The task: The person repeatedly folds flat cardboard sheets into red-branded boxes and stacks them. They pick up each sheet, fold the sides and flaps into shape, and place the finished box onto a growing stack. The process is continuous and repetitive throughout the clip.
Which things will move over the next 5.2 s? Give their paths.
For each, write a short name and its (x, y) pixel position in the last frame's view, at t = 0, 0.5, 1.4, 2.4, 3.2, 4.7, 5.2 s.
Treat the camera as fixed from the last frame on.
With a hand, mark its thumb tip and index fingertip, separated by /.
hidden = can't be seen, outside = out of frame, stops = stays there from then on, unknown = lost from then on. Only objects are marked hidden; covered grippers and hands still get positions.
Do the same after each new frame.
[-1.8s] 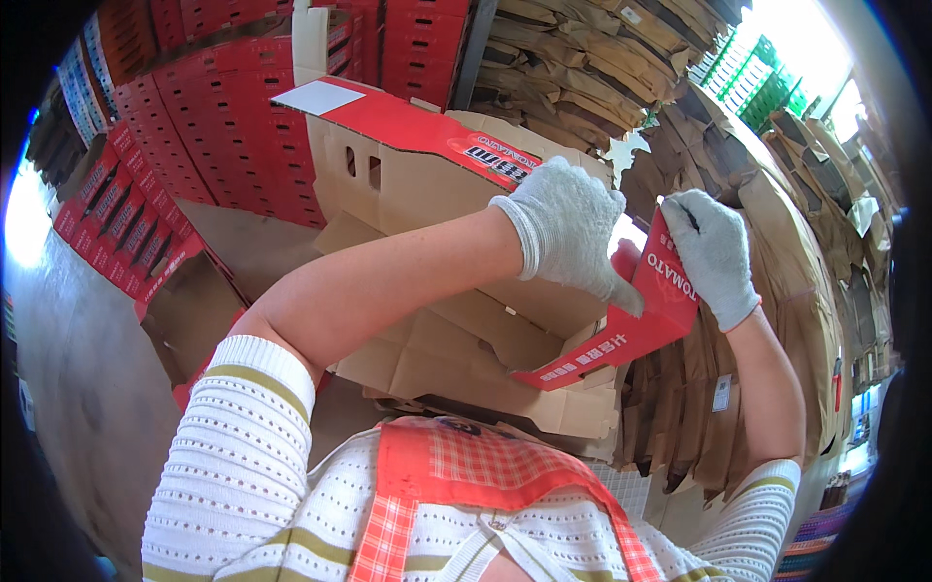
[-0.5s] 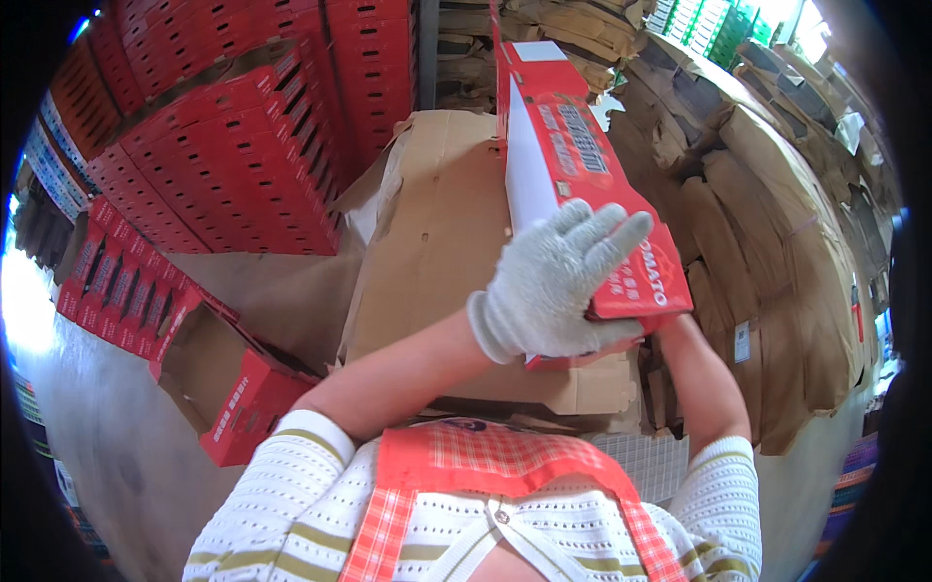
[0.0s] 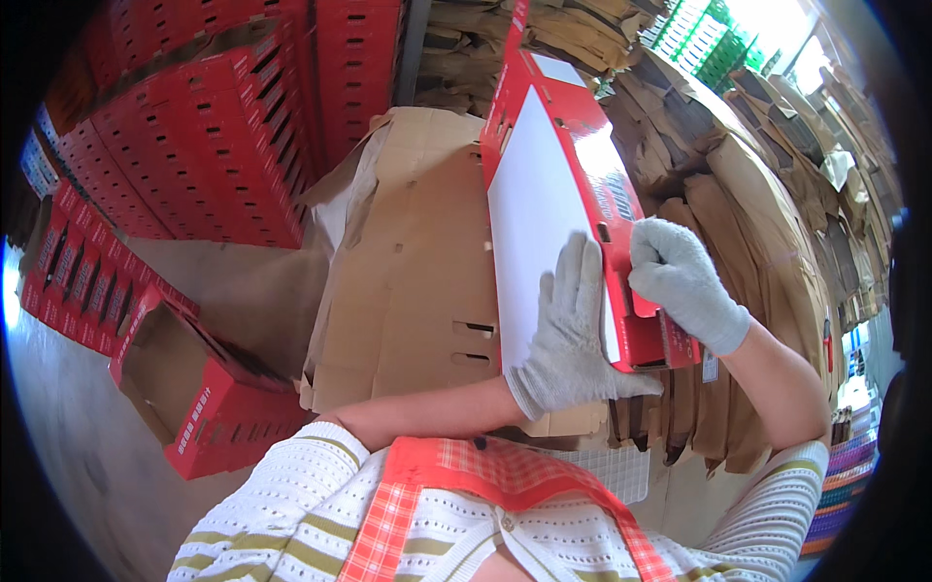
red tomato cardboard box: (561, 226) (537, 219) (514, 279) (567, 256) (464, 276) (623, 258) (619, 263)
left hand: (645, 391)/(593, 245) (592, 390)/(519, 256) (428, 294)/(406, 279) (444, 330)/(463, 323) (607, 346)/(563, 247) (672, 395)/(682, 284) (654, 407)/(628, 287)
right hand: (617, 273)/(636, 267) (526, 106)/(524, 119) (567, 313)/(590, 301) (662, 271)/(638, 225) (654, 221)/(660, 229) (663, 314)/(675, 292) (568, 276)/(578, 262)

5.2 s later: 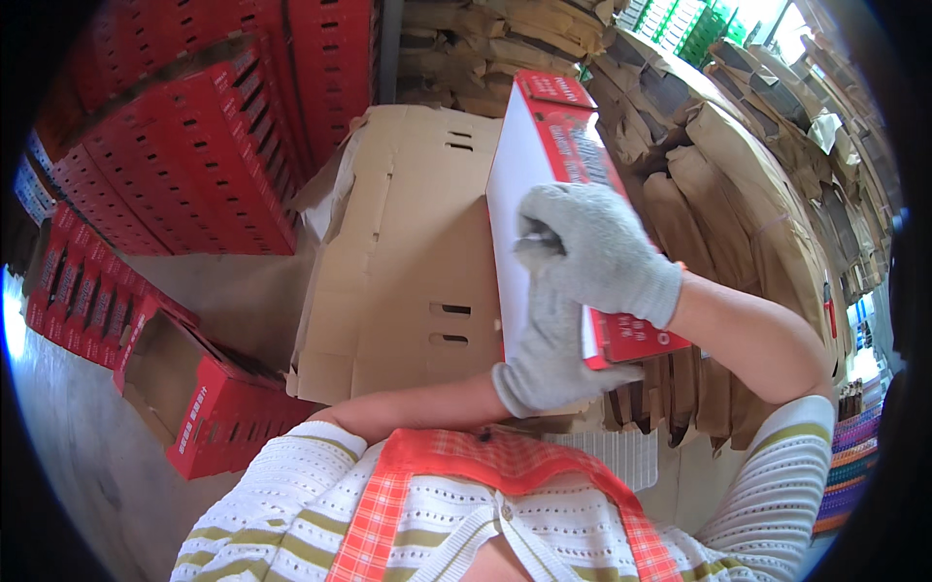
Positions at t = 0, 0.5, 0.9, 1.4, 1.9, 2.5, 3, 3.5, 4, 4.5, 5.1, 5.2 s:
red tomato cardboard box: (561, 218) (390, 268) (184, 327) (139, 382) (148, 368) stops
red tomato cardboard box: (434, 240) (434, 240) (434, 240) (434, 240) (434, 240) (512, 225) (502, 250) (449, 309) (437, 272) (476, 232) (366, 252) (369, 252)
left hand: (634, 378)/(594, 253) (297, 405)/(266, 371) (257, 434)/(229, 418) (286, 452)/(264, 432) (327, 318)/(293, 289) (335, 262)/(353, 265) (322, 302)/(330, 276) (387, 372)/(356, 356) (372, 305)/(362, 267) (427, 329)/(443, 321) (549, 276)/(492, 182) (545, 277)/(488, 195)
right hand: (522, 243)/(532, 228) (442, 381)/(429, 308) (272, 396)/(224, 347) (220, 413)/(185, 391) (489, 291)/(509, 265) (572, 277)/(564, 271) (602, 291)/(589, 276) (550, 358)/(539, 345) (536, 314)/(540, 274) (599, 217)/(572, 138) (554, 147)/(572, 121) (574, 148)/(589, 144)

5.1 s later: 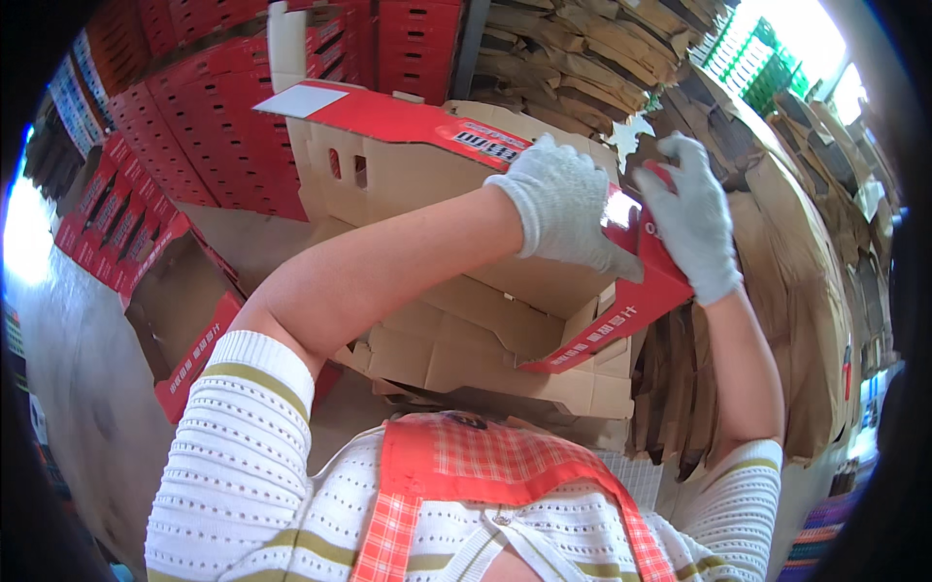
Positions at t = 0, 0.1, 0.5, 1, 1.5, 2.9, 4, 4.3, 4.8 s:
red tomato cardboard box: (466, 233) (469, 235) (461, 233) (520, 213) (597, 207) (517, 243) (540, 270) (554, 262) (494, 253)
left hand: (624, 288)/(584, 192) (621, 288)/(578, 204) (618, 293)/(584, 199) (449, 395)/(472, 251) (626, 351)/(655, 239) (466, 319)/(483, 265) (438, 289)/(448, 259) (456, 288)/(451, 257) (557, 419)/(580, 361)
right hand: (644, 172)/(662, 152) (661, 177)/(672, 175) (618, 181)/(629, 190) (624, 183)/(623, 148) (655, 245)/(639, 239) (604, 260)/(600, 254) (605, 360)/(618, 312) (644, 300)/(637, 294) (627, 179)/(639, 133)

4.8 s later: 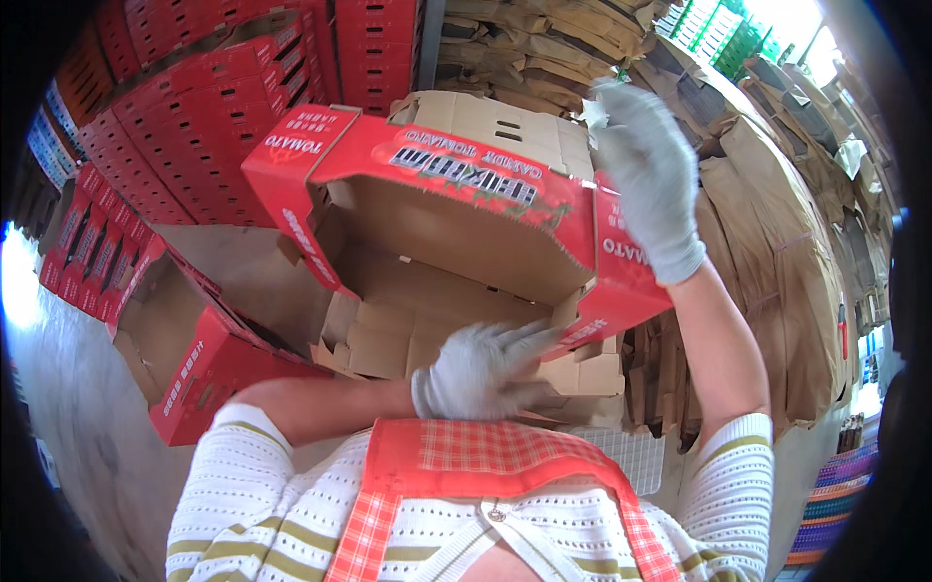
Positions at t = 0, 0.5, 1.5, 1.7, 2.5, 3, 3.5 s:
red tomato cardboard box: (459, 240) (454, 233) (553, 207) (605, 211) (610, 216) (616, 204) (432, 221)
left hand: (544, 404)/(561, 343) (603, 296)/(548, 210) (562, 350)/(594, 242) (637, 350)/(690, 262) (670, 360)/(627, 224) (628, 332)/(617, 200) (283, 357)/(242, 327)
right hand: (588, 150)/(597, 102) (620, 171)/(639, 185) (564, 274)/(557, 263) (686, 224)/(679, 214) (655, 231)/(653, 226) (650, 154)/(631, 136) (446, 320)/(430, 250)

